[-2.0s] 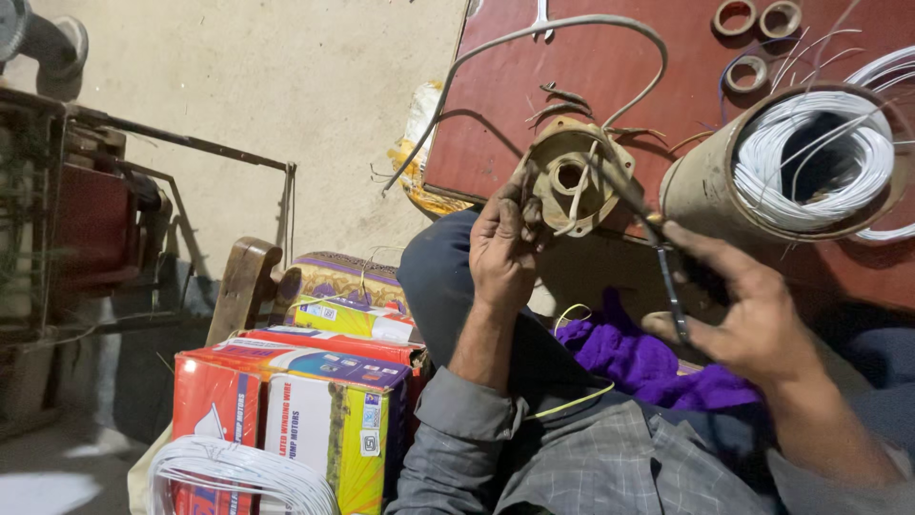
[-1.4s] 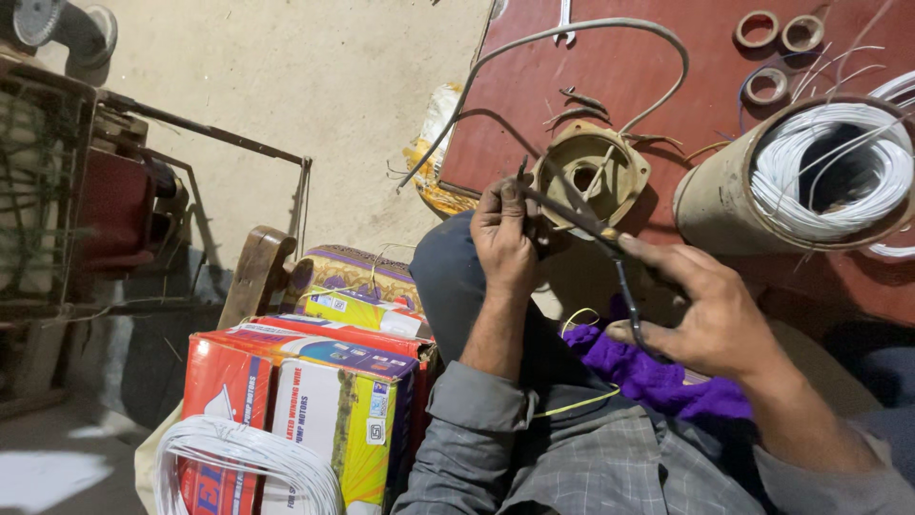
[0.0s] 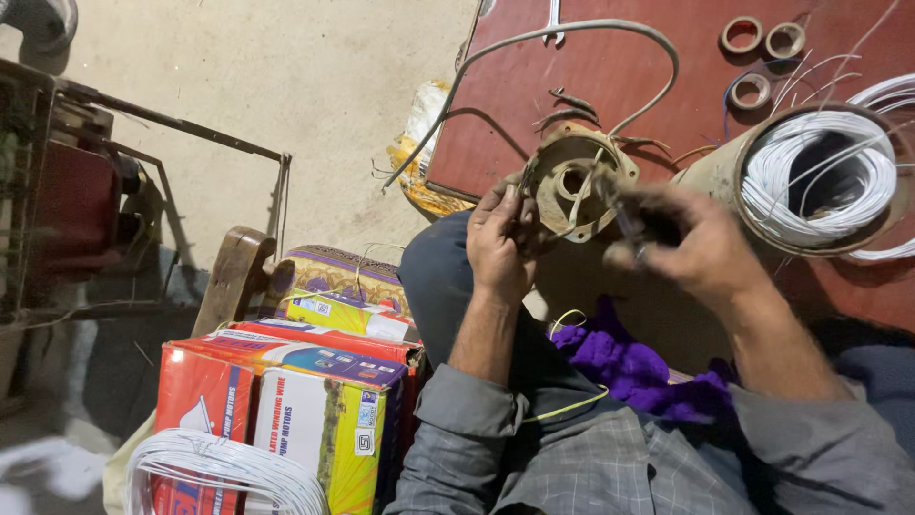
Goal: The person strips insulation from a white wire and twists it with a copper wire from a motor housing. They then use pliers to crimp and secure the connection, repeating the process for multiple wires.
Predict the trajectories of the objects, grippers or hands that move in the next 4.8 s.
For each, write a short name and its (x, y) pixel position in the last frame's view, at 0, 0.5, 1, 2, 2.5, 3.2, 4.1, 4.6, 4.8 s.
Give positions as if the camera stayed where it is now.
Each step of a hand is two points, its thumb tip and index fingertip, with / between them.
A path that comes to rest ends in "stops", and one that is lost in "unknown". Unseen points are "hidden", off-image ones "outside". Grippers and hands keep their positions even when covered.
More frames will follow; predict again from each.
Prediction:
large black scissors: (618, 207) (583, 217) (584, 214) (600, 226) (671, 266) (730, 291) (739, 317) (602, 342) (633, 323)
grey cable with coloured wire ends: (580, 195) (582, 192) (583, 187) (583, 189) (586, 193) (580, 212) (580, 211) (585, 216) (589, 211)
left hand: (509, 189)/(524, 176) (511, 193)/(517, 194) (512, 195)/(522, 186) (522, 204)/(530, 200) (573, 244)/(590, 235) (585, 264)/(601, 259) (576, 258)/(587, 254) (554, 234)/(568, 229) (563, 237)/(576, 237)
right hand: (617, 254)/(614, 189) (598, 298)/(602, 222) (595, 300)/(594, 224) (607, 319)/(616, 241) (655, 386)/(669, 300) (696, 385)/(713, 316) (674, 443)/(706, 340) (576, 427)/(588, 351) (617, 347)/(613, 315)

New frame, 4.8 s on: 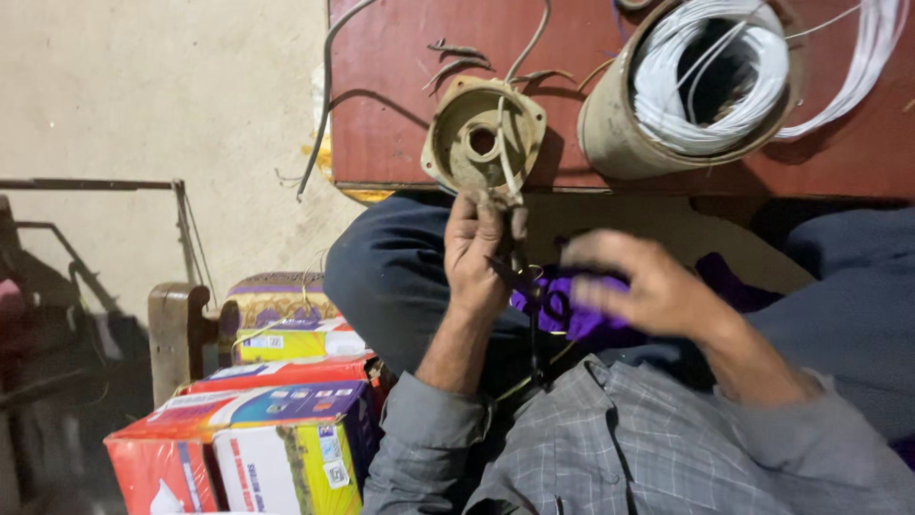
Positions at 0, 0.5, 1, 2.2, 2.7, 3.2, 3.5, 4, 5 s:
large black scissors: (530, 298) (530, 298) hidden (639, 256) (680, 269) (726, 214) (696, 207) (679, 205) (682, 205)
left hand: (488, 203)/(503, 197) (529, 215)/(541, 221) (559, 241)/(557, 237) (552, 240)/(558, 235) (558, 245)/(557, 237) (567, 223)/(565, 227) (565, 235)/(566, 242) (574, 231)/(574, 234) (559, 223)/(568, 229)
right hand: (576, 293)/(566, 261) (564, 259)/(548, 245) (566, 247)/(589, 247) (619, 228)/(609, 235) (646, 244)/(657, 245) (593, 246)/(686, 209) (604, 233)/(687, 190) (618, 225)/(657, 211) (648, 208)/(671, 211)

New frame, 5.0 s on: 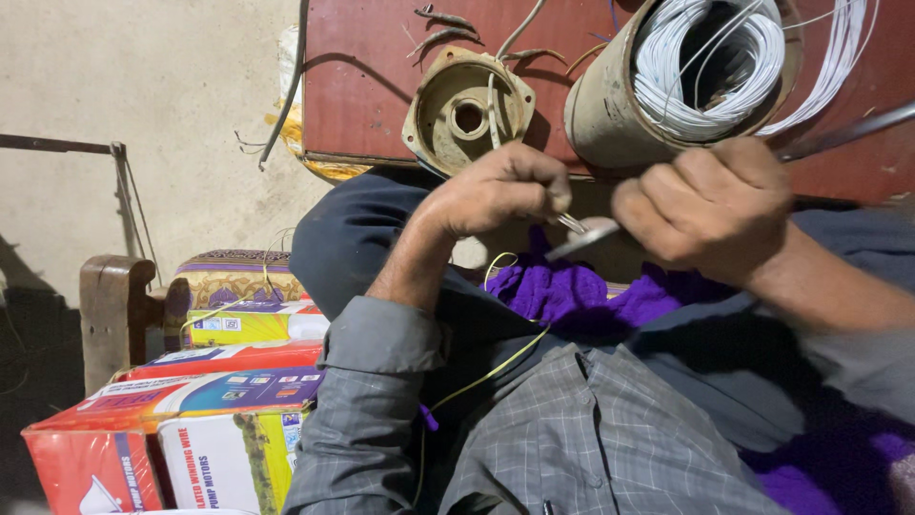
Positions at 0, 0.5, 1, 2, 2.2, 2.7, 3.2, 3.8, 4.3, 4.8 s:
large black scissors: (715, 177) (674, 287) (603, 268) (542, 185) (544, 175) (549, 169) (553, 171) (544, 164) (574, 153) (587, 233)
left hand: (544, 209)/(552, 215) (556, 214)/(554, 222) (510, 200)/(528, 179) (457, 167)/(470, 152) (466, 164)/(479, 146) (466, 159)/(478, 140) (457, 151)/(470, 130) (464, 156)/(473, 132) (454, 166)/(466, 138) (495, 194)/(500, 177)
right hand: (635, 196)/(658, 200) (633, 243)/(631, 260) (576, 258)/(578, 192) (501, 185)/(498, 170) (501, 162)/(497, 156) (506, 158)/(503, 153) (508, 157)/(503, 153) (506, 144)/(498, 140) (530, 106)/(531, 119) (558, 210)/(539, 156)

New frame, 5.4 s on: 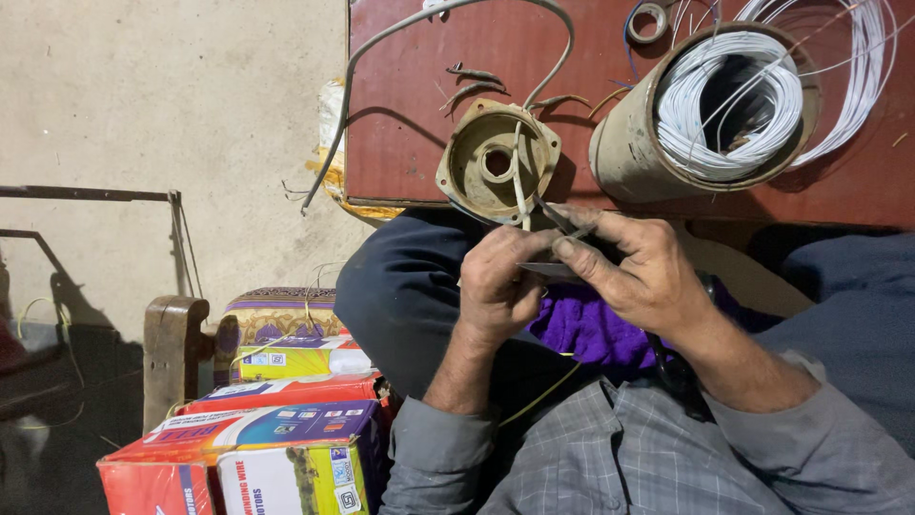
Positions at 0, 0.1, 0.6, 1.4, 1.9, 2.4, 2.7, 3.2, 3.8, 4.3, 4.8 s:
large black scissors: (629, 279) (637, 284) (657, 286) outside outside outside stops
grey cable with coloured wire ends: (519, 193) (519, 195) (526, 197) (525, 192) (520, 189) (528, 154) (531, 145) (526, 140) (524, 156) (531, 197) (535, 207)
left hand: (537, 267)/(556, 233) (537, 269)/(559, 235) (568, 271)/(573, 248) (554, 250)/(558, 236) (531, 244)/(532, 233) (564, 214)/(560, 201) (570, 195)/(569, 187) (575, 192)/(567, 197) (583, 206)/(575, 205) (479, 211)/(496, 216) (538, 261)/(532, 244)
right hand: (565, 250)/(554, 211) (587, 249)/(578, 211) (592, 273)/(594, 219) outside outside outside (743, 199)/(766, 178) (677, 193)/(703, 167) (637, 214)/(648, 193) (642, 252)/(650, 251) (638, 267)/(651, 265)

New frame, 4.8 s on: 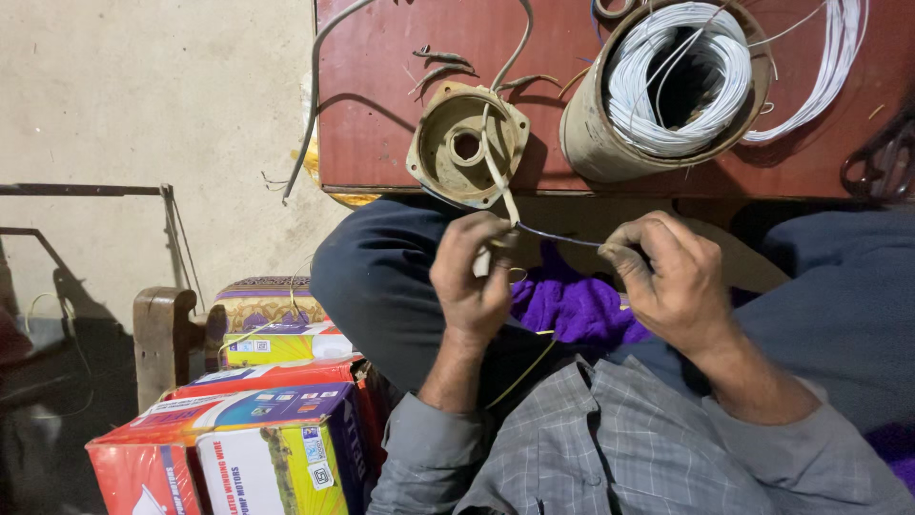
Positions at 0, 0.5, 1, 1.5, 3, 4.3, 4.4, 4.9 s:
grey cable with coloured wire ends: (505, 189) (512, 184) (508, 171) (504, 170) (497, 157) (508, 158) stops
pair of white lead wires: hidden hidden hidden hidden (584, 174) (600, 184) stops
left hand: (509, 243)/(502, 226) (475, 243)/(472, 242) (586, 236)/(605, 205) (579, 223)/(578, 209) (582, 240)/(585, 210) (597, 246)/(604, 231) (602, 247)/(606, 233) (606, 247)/(614, 233)
right hand: (607, 246)/(620, 243) (621, 235)/(640, 232) (620, 230)/(632, 207) (755, 113)/(720, 54) (597, 246)/(597, 237) (625, 247)/(614, 244) (628, 246)/(619, 245) (633, 247)/(626, 245)

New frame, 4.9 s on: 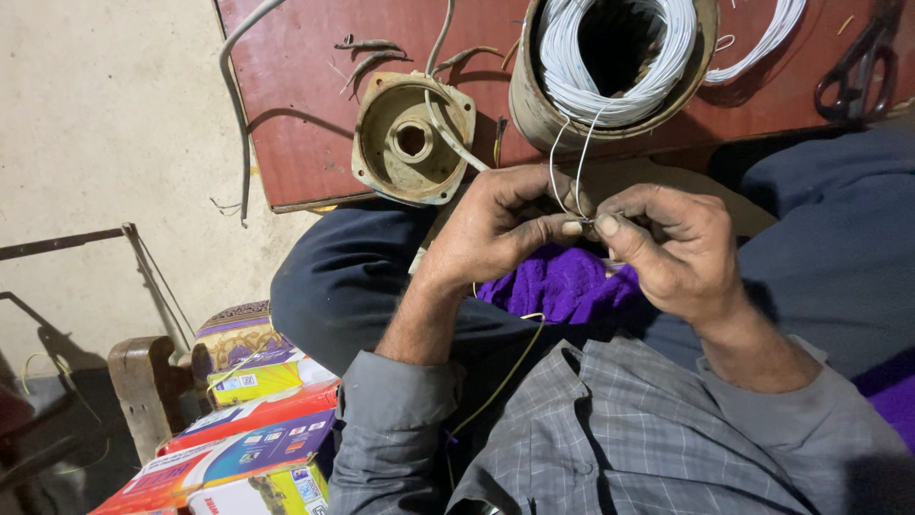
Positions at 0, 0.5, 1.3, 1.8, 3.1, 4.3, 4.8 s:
left hand: (577, 228)/(583, 211) (580, 226)/(579, 217) (596, 226)/(594, 210) (599, 227)/(594, 213) (596, 225)/(593, 213) stops
right hand: (606, 222)/(599, 220) (626, 220)/(626, 204) (633, 224)/(622, 225) (624, 222)/(626, 205) (635, 216)/(628, 218) (627, 220)/(634, 194) (633, 227)/(615, 233)

